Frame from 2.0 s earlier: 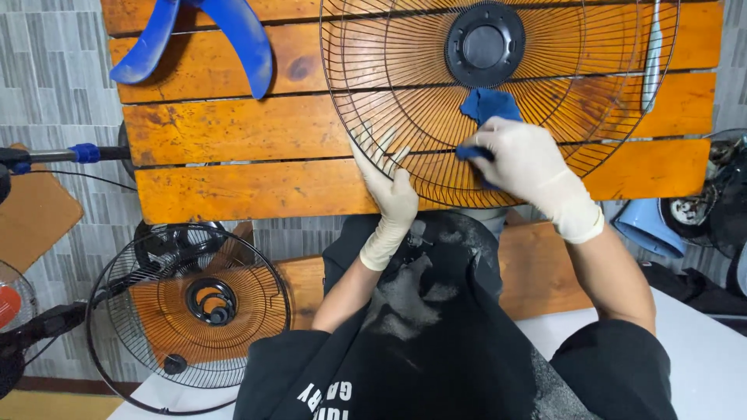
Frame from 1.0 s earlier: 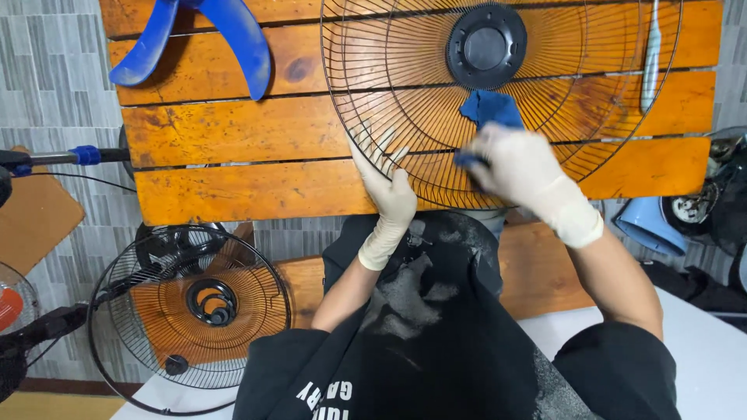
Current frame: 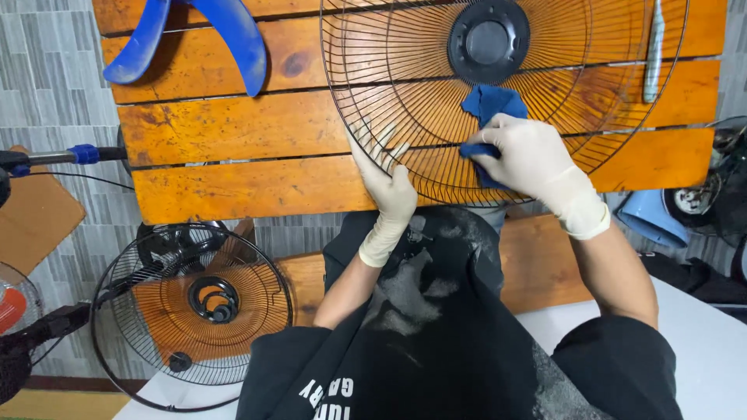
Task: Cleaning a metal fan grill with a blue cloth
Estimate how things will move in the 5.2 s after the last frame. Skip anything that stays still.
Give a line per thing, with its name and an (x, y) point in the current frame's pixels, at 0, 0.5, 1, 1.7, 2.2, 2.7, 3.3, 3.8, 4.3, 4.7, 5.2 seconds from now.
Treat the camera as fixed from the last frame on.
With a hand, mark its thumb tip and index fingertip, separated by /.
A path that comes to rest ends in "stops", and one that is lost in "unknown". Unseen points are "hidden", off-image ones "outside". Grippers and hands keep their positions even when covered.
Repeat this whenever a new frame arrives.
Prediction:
black wire fan grill with solid hub: (488, 43) (490, 45) (468, 21) (453, 23) (451, 20) (453, 21) (456, 24) (457, 22) (456, 26) stops
blue cloth: (489, 119) (499, 128) (511, 134) (530, 143) (534, 131) (528, 137) (533, 131) (535, 130) (535, 126) (533, 131) (541, 130)
left hand: (395, 175)/(348, 133) (396, 175)/(349, 132) (361, 166)/(301, 123) (353, 156)/(298, 116) (355, 156)/(299, 117) (354, 159)/(296, 118) (356, 156)/(299, 115) (355, 156)/(299, 116) (355, 153)/(298, 114) (356, 155)/(302, 112) (357, 154)/(304, 110)
right hand: (475, 162)/(470, 157) (482, 184)/(471, 179) unknown

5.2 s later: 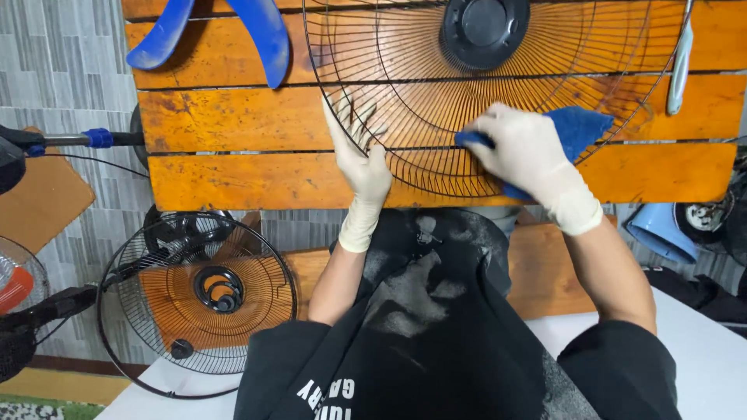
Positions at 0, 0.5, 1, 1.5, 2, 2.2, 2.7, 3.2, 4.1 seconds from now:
blue cloth: (563, 134) (532, 144) (547, 148) (552, 154) (557, 153) stops
left hand: (373, 150)/(323, 103) (372, 132)/(324, 89) (409, 148)/(355, 115) (402, 159)/(347, 115) (399, 161)/(377, 123) (399, 161)/(382, 137) (396, 161)/(382, 140) stops
right hand: (468, 150)/(466, 147) (513, 126)/(517, 108) (466, 150)/(455, 131) (461, 154)/(455, 147) (464, 162)/(461, 155) (461, 162)/(458, 156) (463, 150)/(467, 143) (470, 158)/(467, 153) (468, 156)/(465, 153)

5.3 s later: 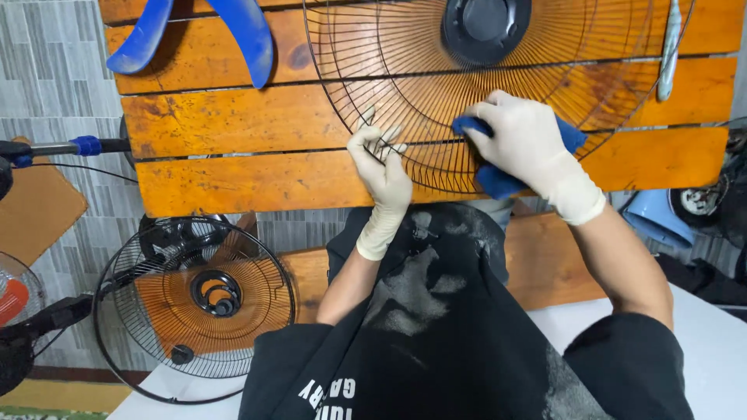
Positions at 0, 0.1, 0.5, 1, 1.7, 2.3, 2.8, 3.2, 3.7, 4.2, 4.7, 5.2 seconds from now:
black wire fan grill with solid hub: (486, 24) (484, 27) (487, 22) (489, 29) (487, 35) (482, 36) (485, 38) (487, 39) (486, 40) (489, 40) (496, 40) (498, 42)
blue cloth: (558, 138) (544, 139) (554, 136) (496, 164) (532, 110) (521, 114) (516, 110) (514, 133) (516, 112) (519, 121) (520, 135) (521, 120)
left hand: (389, 159)/(378, 140) (387, 159)/(375, 141) (389, 158)/(377, 139) (370, 137)/(356, 97) (401, 156)/(363, 117) (393, 161)/(356, 121) (393, 161)/(358, 119) (392, 161)/(357, 121) (391, 162)/(354, 120) (389, 161)/(352, 117) (387, 165)/(351, 121) (389, 166)/(351, 124)
right hand: (466, 139)/(465, 132) (459, 157)/(456, 151) (474, 159)/(470, 152) (485, 140)/(485, 127) (449, 147)/(447, 143) (444, 148)/(442, 146) (454, 151)/(454, 145) (445, 169)/(443, 166) (459, 143)/(459, 142) (458, 166)/(457, 164) (462, 176)/(457, 174) (470, 160)/(469, 158)

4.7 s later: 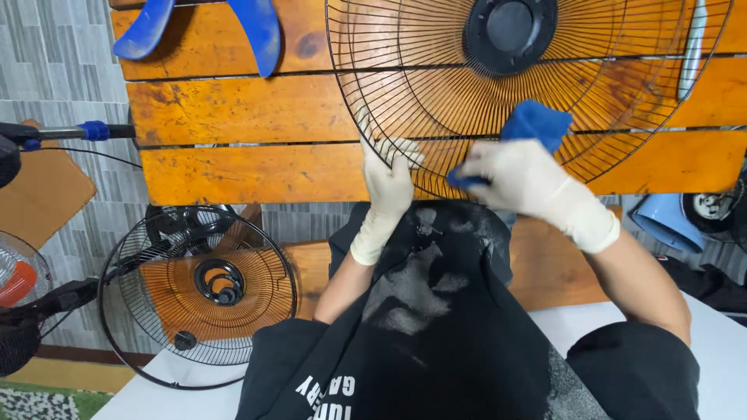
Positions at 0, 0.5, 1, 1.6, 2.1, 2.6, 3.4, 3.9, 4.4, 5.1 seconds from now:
blue cloth: (531, 131) (533, 115) (532, 122) (529, 130) (530, 131) (526, 119) (523, 140) (506, 123) (499, 127) (500, 101)
left hand: (393, 158)/(357, 113) (395, 159)/(357, 115) (393, 160)/(357, 114) (392, 159)/(358, 113) (390, 159)/(355, 112) (390, 158)/(357, 111) (386, 154)/(353, 105) (375, 121)/(341, 75) (384, 133)/(343, 80) (382, 136)/(342, 80)
right hand: (469, 172)/(464, 170) (477, 155)/(477, 153) (476, 164)/(476, 163) (468, 169)/(464, 167) (478, 165)/(474, 165) (483, 156)/(482, 156) (486, 183)/(485, 179) (461, 169)/(462, 154) (446, 162)/(447, 158) (452, 145)/(462, 145)

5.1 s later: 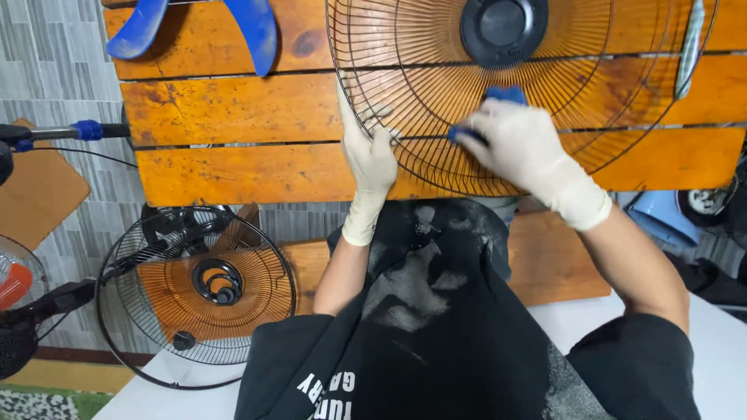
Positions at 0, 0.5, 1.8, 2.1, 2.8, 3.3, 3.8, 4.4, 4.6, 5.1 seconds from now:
blue cloth: (500, 102) (495, 127) (499, 126) (505, 128) (517, 104) (518, 102) (524, 117) (526, 107) (526, 119) (506, 116)
left hand: (381, 136)/(341, 79) (381, 139)/(340, 82) (381, 138)/(339, 81) (382, 139)/(341, 80) (380, 138)/(340, 81) (383, 137)/(340, 80) (380, 138)/(336, 80) (379, 132)/(337, 75) (380, 135)/(339, 78) (396, 124)/(341, 94)
right hand: (452, 145)/(461, 145) (454, 169)/(459, 163) (452, 169)/(459, 169) (463, 172)/(466, 171) (448, 127)/(454, 120) (485, 152)/(492, 142) (457, 164)/(461, 157) (466, 152)/(468, 144) (462, 175)/(460, 164) (504, 130)/(488, 110)

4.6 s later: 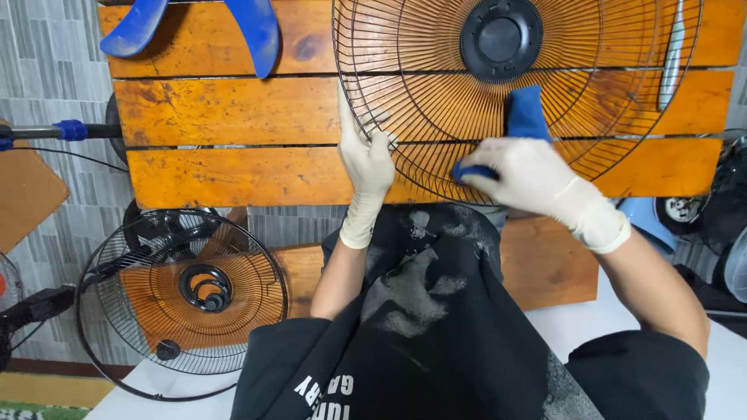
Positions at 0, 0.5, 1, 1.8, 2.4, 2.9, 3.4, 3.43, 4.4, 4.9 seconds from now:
blue cloth: (524, 126) (506, 123) (525, 125) (518, 131) (520, 124) (524, 134) (522, 133) (523, 132) (514, 114) (515, 120)
left hand: (381, 139)/(342, 82) (398, 128)/(343, 97) (418, 168)/(392, 128) (415, 168)/(389, 125) (411, 170)/(388, 129) (414, 169)/(386, 126) (439, 159)/(393, 119) (434, 162)/(393, 121) (417, 170)/(383, 121) (414, 168)/(381, 122)
right hand: (462, 179)/(460, 169) (503, 136)/(489, 117) (453, 169)/(456, 164) (453, 177)/(455, 178) (456, 169)/(459, 170) (463, 184)/(465, 185) (454, 176)/(448, 167) (454, 175)/(449, 170) (463, 161)/(462, 159) (466, 173)/(467, 171)

